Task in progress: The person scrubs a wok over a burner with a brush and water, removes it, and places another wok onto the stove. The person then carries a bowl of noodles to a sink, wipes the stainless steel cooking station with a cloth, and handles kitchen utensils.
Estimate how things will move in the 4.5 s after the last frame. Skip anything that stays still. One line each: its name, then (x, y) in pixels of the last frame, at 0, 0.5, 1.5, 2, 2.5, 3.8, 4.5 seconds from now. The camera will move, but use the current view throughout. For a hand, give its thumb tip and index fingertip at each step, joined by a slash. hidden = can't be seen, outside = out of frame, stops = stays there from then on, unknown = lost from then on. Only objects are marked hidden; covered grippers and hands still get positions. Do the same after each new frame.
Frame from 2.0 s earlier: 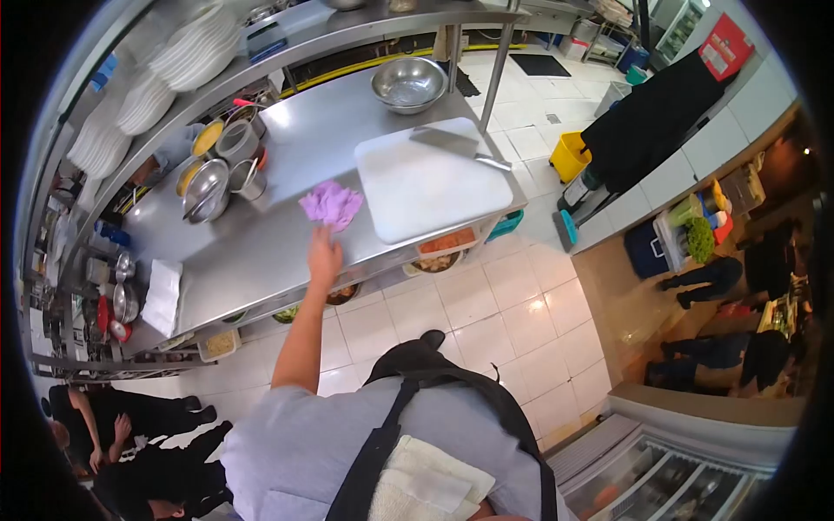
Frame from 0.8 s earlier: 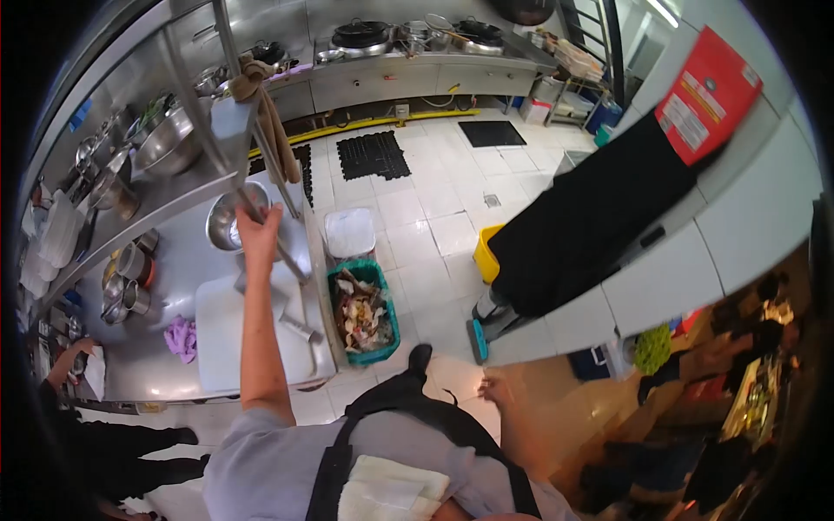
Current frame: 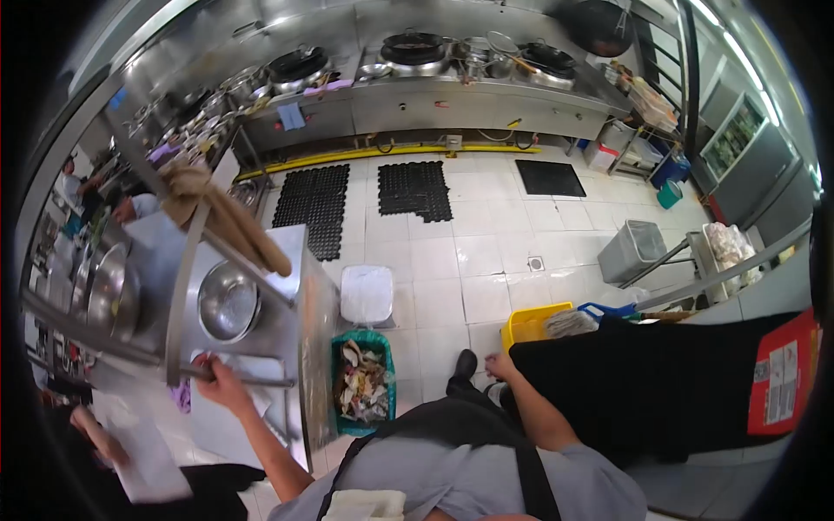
green and yellow scouring pad: hidden (466, 80) (466, 80) (466, 80) (466, 80) (538, 81) (603, 97)
left hand: (212, 357)/(208, 354) (245, 355)/(225, 366) (497, 149)/(497, 146) (507, 119)/(503, 118) (480, 91)/(476, 81) (542, 92)/(541, 90) (603, 105)/(604, 105)
right hand: (487, 366)/(485, 363) (517, 311)/(515, 314) (544, 282)/(543, 284) (567, 161)/(566, 162) (575, 184)/(574, 188) (624, 170)/(623, 173) (617, 145)/(616, 148)

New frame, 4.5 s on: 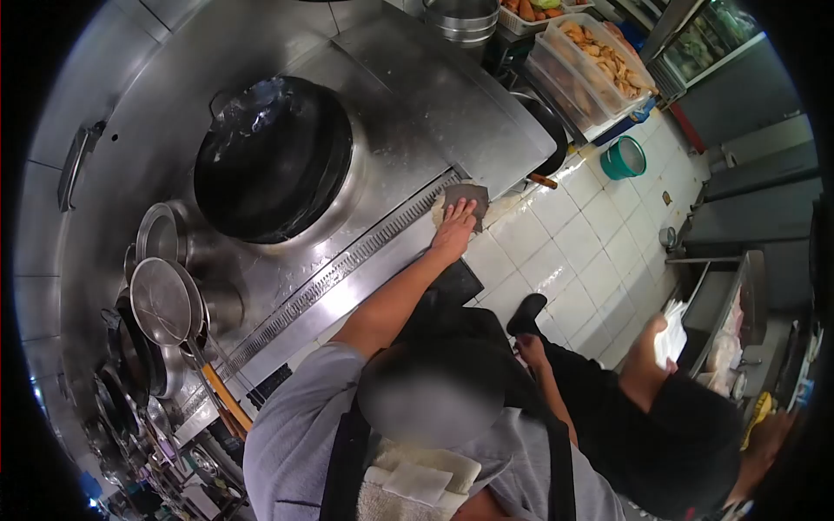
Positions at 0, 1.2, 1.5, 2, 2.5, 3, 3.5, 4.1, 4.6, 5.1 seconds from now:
green and yellow scouring pad: (461, 203) (406, 76) (465, 100) (523, 148) (454, 91) (451, 118) (392, 86) (476, 92) (399, 97) (457, 142)
left hand: (466, 229)/(470, 222) (431, 377)/(429, 378) (405, 361)/(405, 359) (382, 366)/(383, 365) (390, 350)/(390, 350) (407, 345)/(406, 345) (414, 335)/(409, 334) (417, 332)/(415, 332) (418, 333)/(415, 333) (438, 352)/(436, 351)
right hand: (517, 341)/(516, 339) (401, 85)/(405, 69) (464, 110)/(474, 94) (538, 155)/(536, 146) (431, 113)/(436, 90) (439, 148)/(431, 125) (390, 106)/(375, 101) (476, 108)/(478, 91) (400, 109)/(389, 100) (465, 165)/(456, 149)

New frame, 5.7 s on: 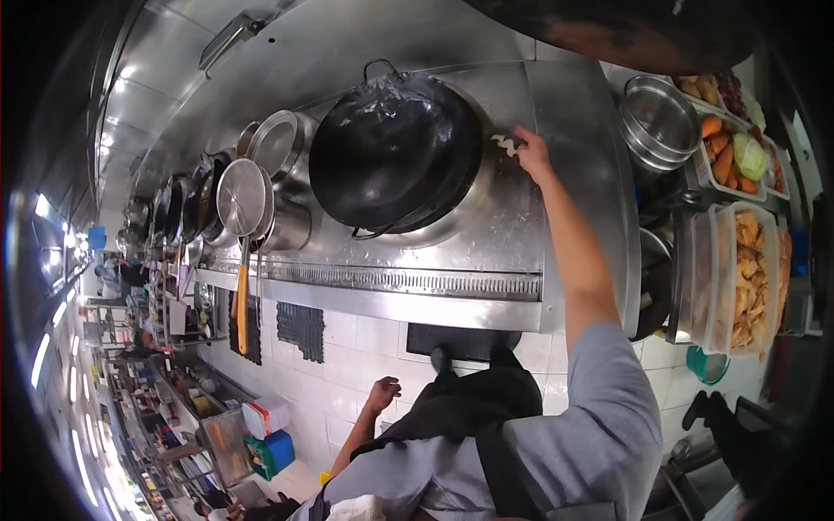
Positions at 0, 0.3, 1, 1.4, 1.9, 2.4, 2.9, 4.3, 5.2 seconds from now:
green and yellow scouring pad: (509, 143) (542, 187) (388, 250) (267, 238) (214, 265) (231, 277) stops
steel ladle with wooden handle: (603, 342) (603, 342) (603, 342) (603, 342) (603, 342) (603, 342) (603, 342) (603, 342) (620, 337)
left hand: (399, 386)/(399, 383) (384, 407)/(385, 404) (341, 450)/(344, 448) (311, 419)/(313, 416) (288, 395)/(291, 394) (247, 362)/(250, 361) (230, 320)/(234, 319) (337, 341)/(342, 334) (382, 367)/(385, 359)
right hand: (522, 146)/(519, 128) (546, 200)/(543, 189) (348, 284)/(353, 271) (228, 255)/(234, 257) (185, 271)/(189, 271) (217, 303)/(217, 294) (257, 348)/(263, 345) (453, 412)/(453, 410) (626, 334)/(626, 337)

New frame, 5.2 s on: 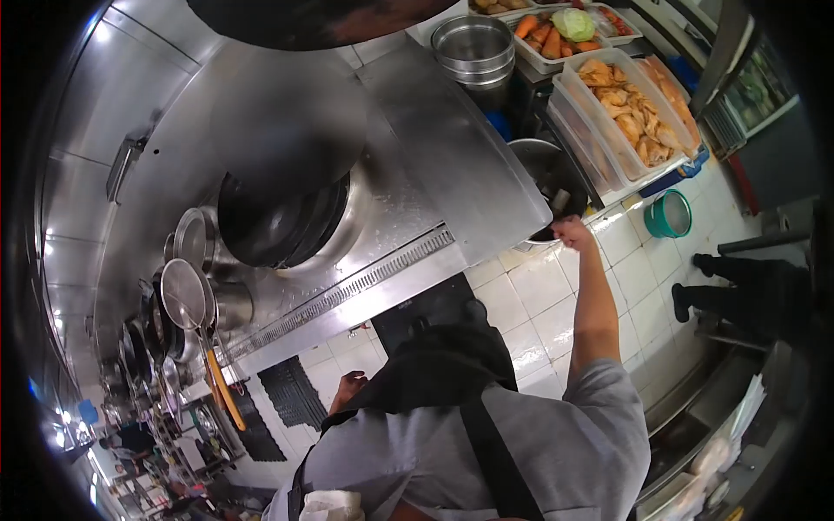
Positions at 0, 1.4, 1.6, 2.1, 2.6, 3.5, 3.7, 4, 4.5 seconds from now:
steel ladle with wooden handle: (547, 231) (203, 237) (172, 258) (169, 253) (182, 261) (225, 124) (289, 117) (383, 150) (374, 120)
left hand: (364, 381)/(364, 373) (343, 394)/(346, 393) (338, 405)/(342, 403) (335, 414)/(336, 411) (317, 401)/(319, 398) (355, 390)/(356, 391) (352, 380)/(354, 380) (353, 370)/(356, 369) (349, 375)/(351, 375)
right hand: (551, 224)/(554, 228) (250, 267)/(249, 252) (195, 266)/(197, 264) (173, 248)/(173, 255) (191, 264)/(192, 264) (241, 130)/(244, 132) (318, 122)/(319, 125) (426, 156)/(419, 161) (399, 142)/(403, 140)

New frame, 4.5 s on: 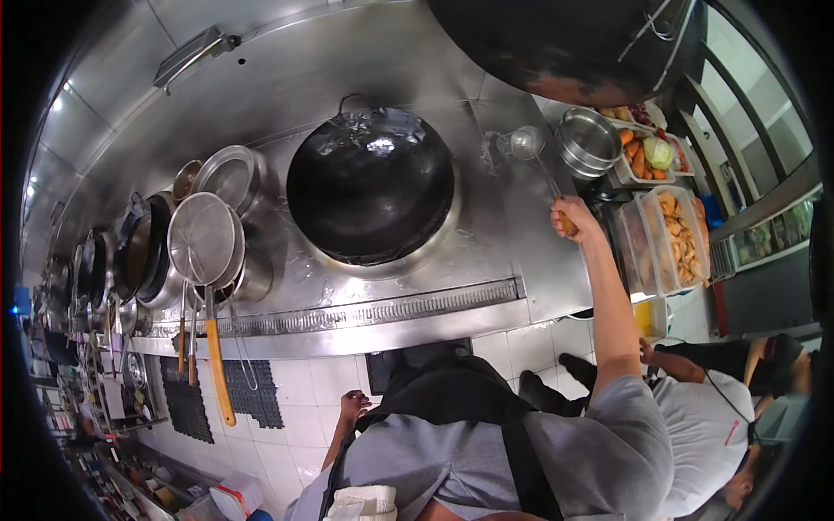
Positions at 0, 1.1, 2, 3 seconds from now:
steel ladle with wooden handle: (547, 180) (600, 327) (577, 303) (577, 303)
bamboo wok brush: hidden hidden (591, 277) (643, 312)
left hand: (361, 392)/(363, 392) (356, 375)/(354, 375) (405, 375)/(401, 369) (387, 390)/(386, 385)
right hand: (554, 207)/(555, 207) (582, 370)/(589, 359) (581, 303)/(584, 307) (656, 341)/(656, 345)

